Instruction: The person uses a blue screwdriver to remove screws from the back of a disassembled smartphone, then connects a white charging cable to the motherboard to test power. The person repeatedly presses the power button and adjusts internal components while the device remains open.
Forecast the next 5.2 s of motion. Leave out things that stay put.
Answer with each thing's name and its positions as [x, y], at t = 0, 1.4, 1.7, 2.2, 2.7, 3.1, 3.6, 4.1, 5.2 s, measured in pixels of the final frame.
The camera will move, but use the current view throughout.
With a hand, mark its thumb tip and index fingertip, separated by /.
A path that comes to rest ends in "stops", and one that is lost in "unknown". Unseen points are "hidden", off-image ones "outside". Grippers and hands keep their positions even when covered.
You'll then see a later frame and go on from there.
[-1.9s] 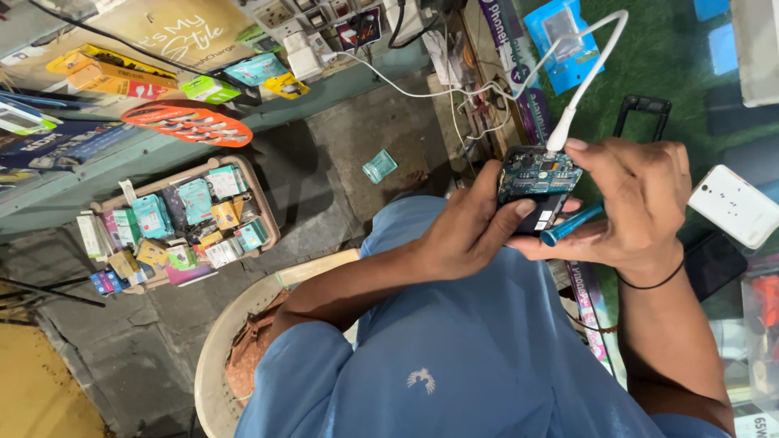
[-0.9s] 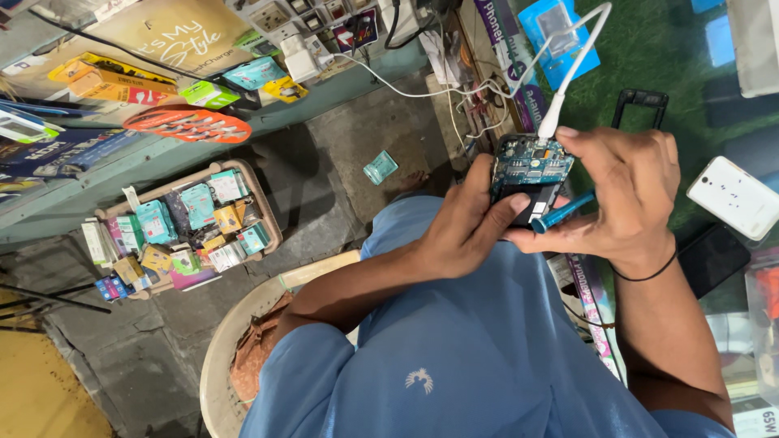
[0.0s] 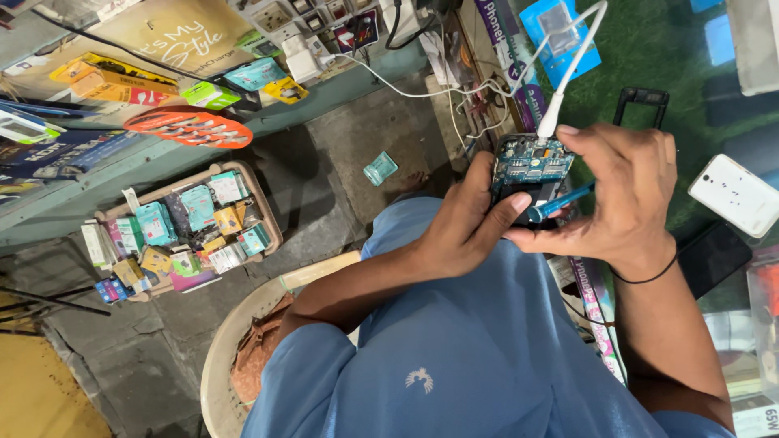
opened smartphone with exposed motherboard: [531, 181] [540, 203] [542, 208] [541, 218] [542, 218] [542, 216] [542, 216] [543, 218] [519, 167]
blue screwdriver: [572, 198] [581, 223] [583, 227] [585, 237] [586, 236] [586, 235] [589, 236] [595, 240] hidden
white charging cable: [577, 58] [599, 78] [602, 83] [614, 94] [615, 95] [615, 94] [613, 93] [612, 95] [559, 60]
left hand: [523, 198]/[515, 173] [531, 229]/[514, 200] [530, 234]/[517, 203] [530, 243]/[513, 214] [530, 243]/[514, 216] [529, 245]/[516, 213] [531, 243]/[516, 217] [532, 245]/[516, 218] [512, 184]/[502, 162]
right hand: [499, 224]/[572, 135] [509, 240]/[585, 158] [510, 239]/[588, 162] [508, 246]/[591, 174] [508, 251]/[590, 174] [508, 249]/[590, 173] [509, 249]/[592, 170] [512, 247]/[592, 174] [487, 204]/[556, 121]

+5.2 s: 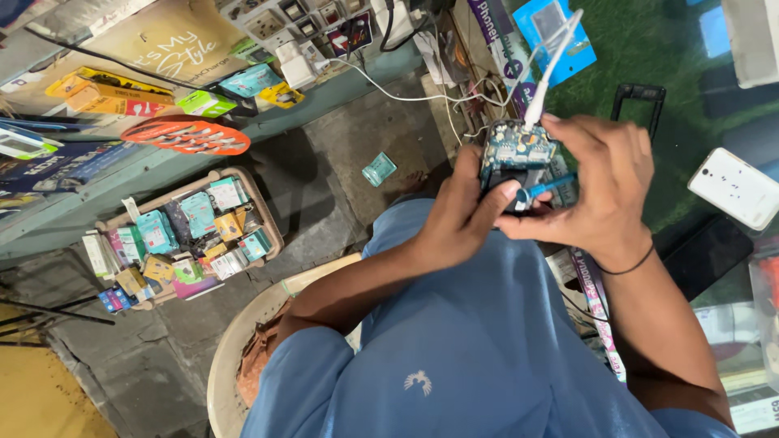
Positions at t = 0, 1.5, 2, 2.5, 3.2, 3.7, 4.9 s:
opened smartphone with exposed motherboard: [517, 168] [486, 150] [490, 149] [492, 148] [497, 149] [505, 151] [509, 154]
blue screwdriver: hidden [538, 215] [547, 177] [539, 184] [544, 185] [562, 193] [516, 246]
white charging cable: [554, 61] [501, 38] [513, 39] [519, 39] [527, 41] [549, 48] [590, 62]
left hand: [511, 185]/[500, 163] [481, 149]/[479, 142] [487, 152]/[483, 142] [489, 154]/[481, 143] [494, 156]/[484, 142] [502, 161]/[480, 149] [503, 199]/[489, 164]
right hand: [487, 207]/[552, 122] [506, 202]/[508, 197] [479, 189]/[518, 165] [476, 190]/[511, 173] [480, 191]/[516, 177] [523, 182]/[535, 174] [499, 219]/[502, 209]

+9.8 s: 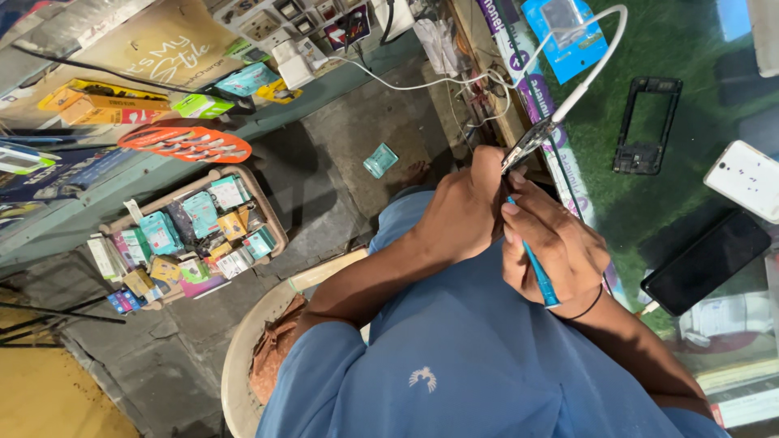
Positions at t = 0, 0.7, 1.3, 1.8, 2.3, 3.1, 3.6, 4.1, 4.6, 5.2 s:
opened smartphone with exposed motherboard: [519, 156] [520, 154] [517, 151] [481, 123] [472, 117] [480, 119] [481, 119] [479, 118] [476, 108] [473, 102]
blue screwdriver: [527, 247] [528, 245] [526, 238] [591, 183] [553, 145] [517, 158] [521, 155] [537, 141] [557, 136] [521, 174]
white charging cable: [602, 63] [604, 61] [596, 59] [515, 12] [490, 15] [500, 20] [501, 20] [496, 21] [490, 17] [477, 16]
left hand: [511, 193]/[501, 163] [513, 192]/[501, 164] [511, 190]/[497, 159] [478, 120]/[480, 105] [466, 116]/[472, 94] [476, 123]/[468, 120] [480, 123]/[470, 119] [478, 118]/[471, 113] [474, 106]/[475, 83] [467, 93]/[472, 82]
right hand: [509, 215]/[515, 205] [511, 214]/[517, 205] [508, 207]/[515, 198] [571, 174]/[570, 157] [519, 152]/[529, 134] [468, 162]/[494, 151] [466, 168]/[496, 151] [485, 154]/[508, 138] [512, 132]/[529, 122] [480, 167]/[491, 167]

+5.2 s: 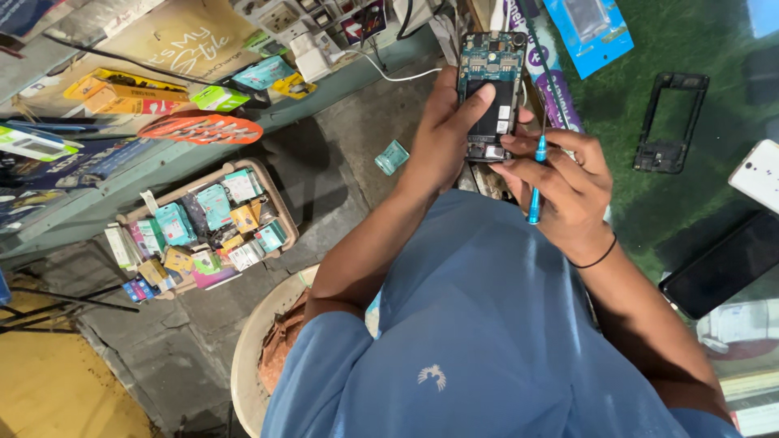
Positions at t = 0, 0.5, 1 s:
opened smartphone with exposed motherboard: [491, 96] [498, 96] [509, 99]
blue screwdriver: [538, 170] [539, 176] [541, 197]
white charging cable: [498, 8] [508, 12] [521, 12]
left hand: [485, 87]/[491, 76] [494, 91]/[496, 75] [507, 97]/[508, 72]
right hand: [496, 162]/[508, 162] [511, 170]/[513, 169] [526, 180]/[522, 193]

